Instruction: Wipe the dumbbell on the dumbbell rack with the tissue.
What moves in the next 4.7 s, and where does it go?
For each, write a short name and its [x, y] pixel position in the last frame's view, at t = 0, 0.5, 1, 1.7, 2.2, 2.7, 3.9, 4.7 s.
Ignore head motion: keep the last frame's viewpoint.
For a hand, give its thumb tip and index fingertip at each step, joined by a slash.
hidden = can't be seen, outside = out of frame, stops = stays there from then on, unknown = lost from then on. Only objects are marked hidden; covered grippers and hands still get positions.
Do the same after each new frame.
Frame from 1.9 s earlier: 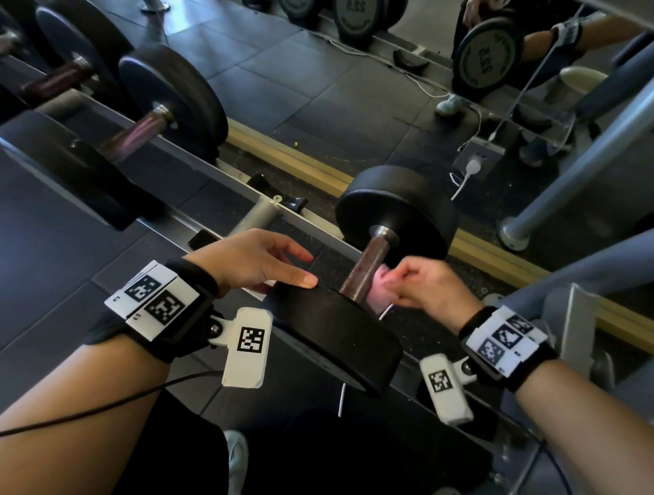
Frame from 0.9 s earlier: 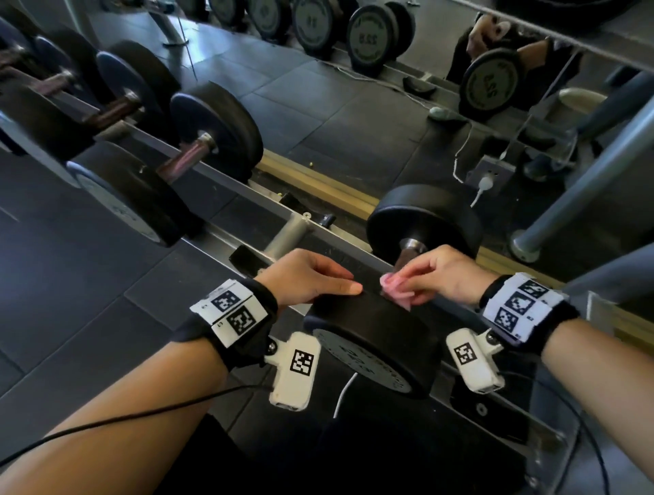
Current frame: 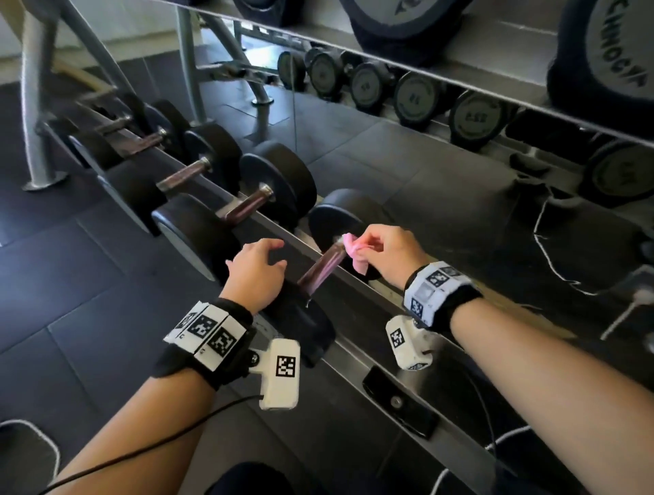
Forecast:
pink tissue: [355, 252] [330, 247] [323, 256] [332, 250] [339, 249] [334, 287] [350, 289] [323, 289]
left hand: [283, 261]/[283, 245] [282, 262]/[285, 243] [283, 264]/[267, 252] [281, 265]/[272, 253] [281, 264]/[272, 254] stops
right hand: [355, 247]/[360, 255] [344, 270]/[322, 246] [324, 274]/[315, 266] [349, 269]/[320, 248] [353, 266]/[329, 243] [327, 276]/[320, 282] [340, 283]/[346, 281] [322, 286]/[321, 273]

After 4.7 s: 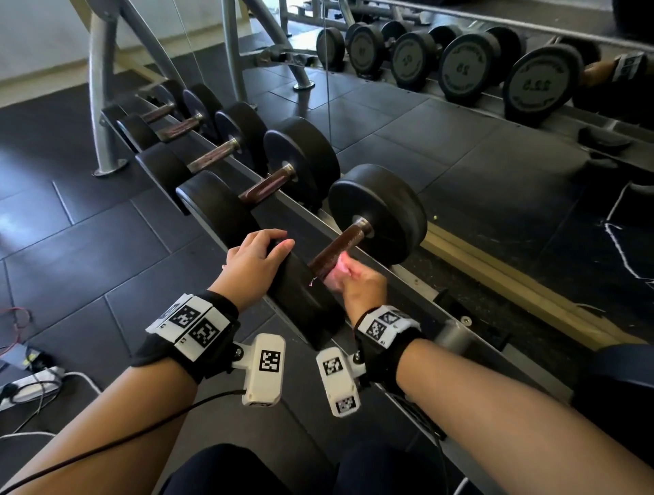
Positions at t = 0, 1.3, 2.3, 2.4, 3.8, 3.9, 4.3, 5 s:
pink tissue: [337, 270] [321, 270] [326, 209] [321, 220] [318, 232] [331, 240] [309, 246] [315, 233]
left hand: [289, 239]/[287, 232] [288, 240]/[287, 233] [279, 240]/[279, 222] stops
right hand: [336, 267]/[336, 254] [314, 276]/[312, 270] [335, 212]/[322, 207] [337, 220]/[325, 223] [317, 232]/[317, 236] [334, 245]/[329, 243] [307, 233]/[301, 243] [314, 223]/[310, 232]

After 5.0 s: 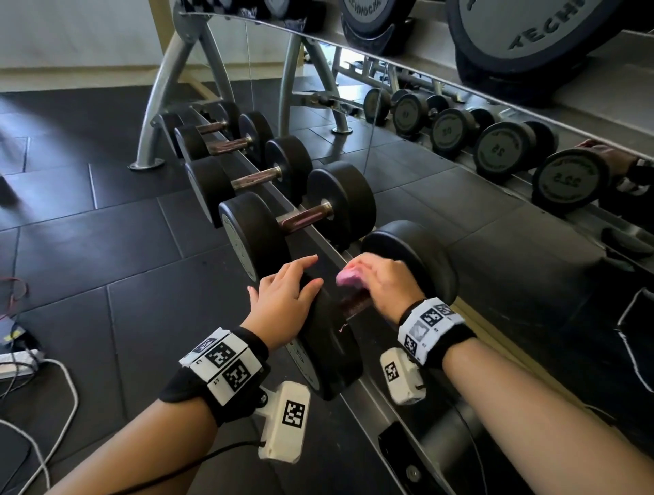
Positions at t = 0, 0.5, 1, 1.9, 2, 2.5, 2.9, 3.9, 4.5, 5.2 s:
pink tissue: [349, 277] [351, 317] [392, 327] [377, 311] [369, 317] [380, 304] [379, 328] [359, 326] [359, 327] [366, 328]
left hand: [317, 276]/[316, 254] [316, 276]/[316, 255] [317, 277]/[316, 257] [318, 277]/[324, 265] stops
right hand: [351, 267]/[345, 275] [347, 309]/[336, 312] [404, 316]/[392, 311] [371, 310]/[379, 299] [364, 317]/[369, 305] [369, 313]/[382, 293] [379, 328]/[380, 316] [352, 328]/[347, 312] [357, 338]/[350, 316] [371, 331]/[361, 312]

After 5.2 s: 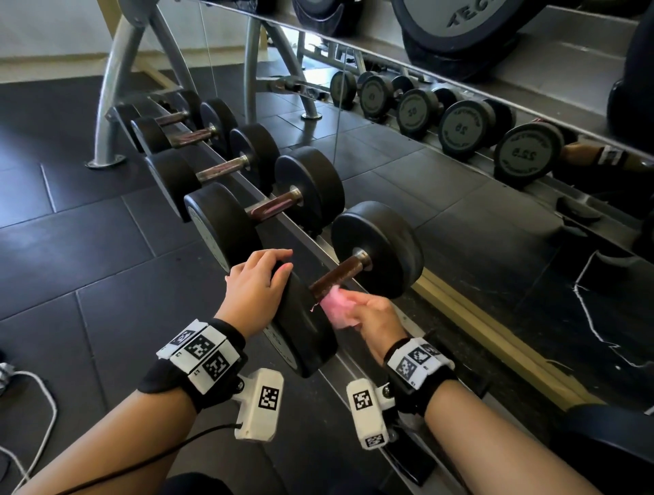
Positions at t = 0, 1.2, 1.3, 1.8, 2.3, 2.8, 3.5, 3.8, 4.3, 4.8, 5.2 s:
pink tissue: [338, 307] [322, 278] [327, 251] [321, 281] [324, 278] [324, 254] [277, 196] [275, 175] [273, 193] [271, 195] [260, 201]
left hand: [288, 263]/[293, 250] [288, 263]/[285, 241] [287, 263]/[284, 240] [285, 260]/[283, 237] [284, 262]/[277, 235] [290, 263]/[291, 239] [226, 200]/[212, 179] [221, 196]/[214, 178] stops
right hand: [344, 310]/[333, 292] [333, 276]/[315, 272] [344, 257]/[321, 248] [337, 274]/[317, 278] [340, 275]/[321, 278] [329, 243]/[318, 239] [270, 190]/[273, 190] [267, 168]/[263, 170] [269, 191]/[270, 203] [275, 198]/[268, 200] [283, 210]/[255, 199]

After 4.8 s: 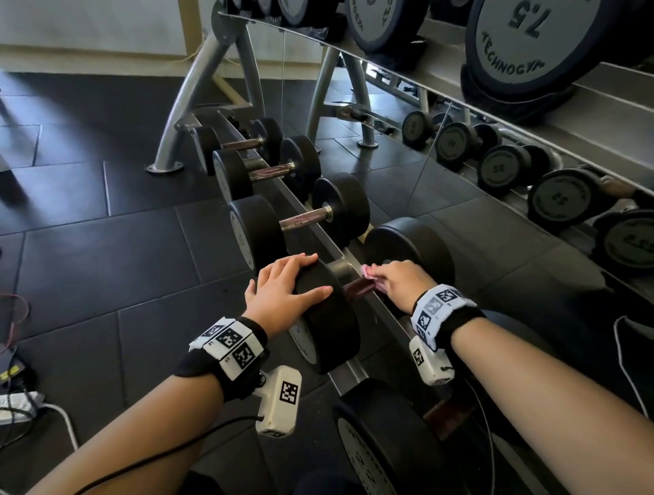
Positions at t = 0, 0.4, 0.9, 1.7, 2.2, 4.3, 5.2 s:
pink tissue: [369, 272] [358, 279] [357, 297] [378, 302] [397, 285] [379, 291] [359, 281]
right hand: [375, 278]/[363, 275] [384, 298]/[350, 276] [372, 301]/[342, 278] [376, 296]/[368, 287] [398, 286]/[391, 279] [379, 288]/[376, 284] [355, 269]/[346, 279]

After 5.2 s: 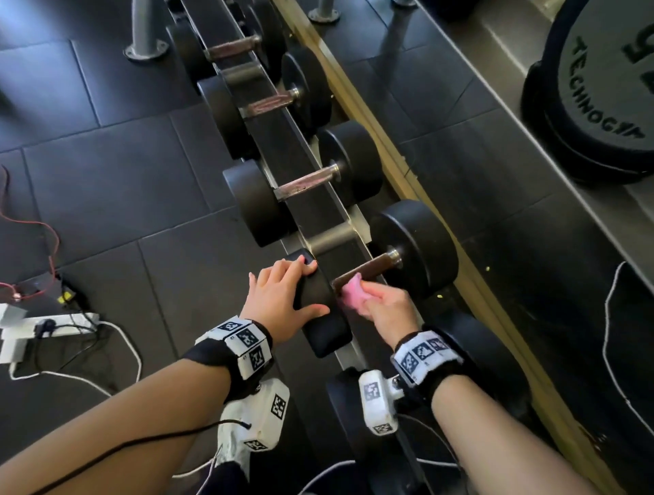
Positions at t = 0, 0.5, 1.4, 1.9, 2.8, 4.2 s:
pink tissue: [356, 293] [358, 263] [351, 266] [348, 288] [370, 288] [307, 179]
left hand: [326, 307]/[309, 259] [326, 307]/[310, 261] [326, 307]/[312, 260] [326, 309]/[312, 260] [324, 310]/[313, 262] [256, 189]/[245, 150]
right hand: [353, 280]/[343, 288] [376, 273]/[354, 271] [364, 276]/[349, 264] [361, 302]/[344, 282] [373, 280]/[375, 275] [303, 177]/[307, 166]

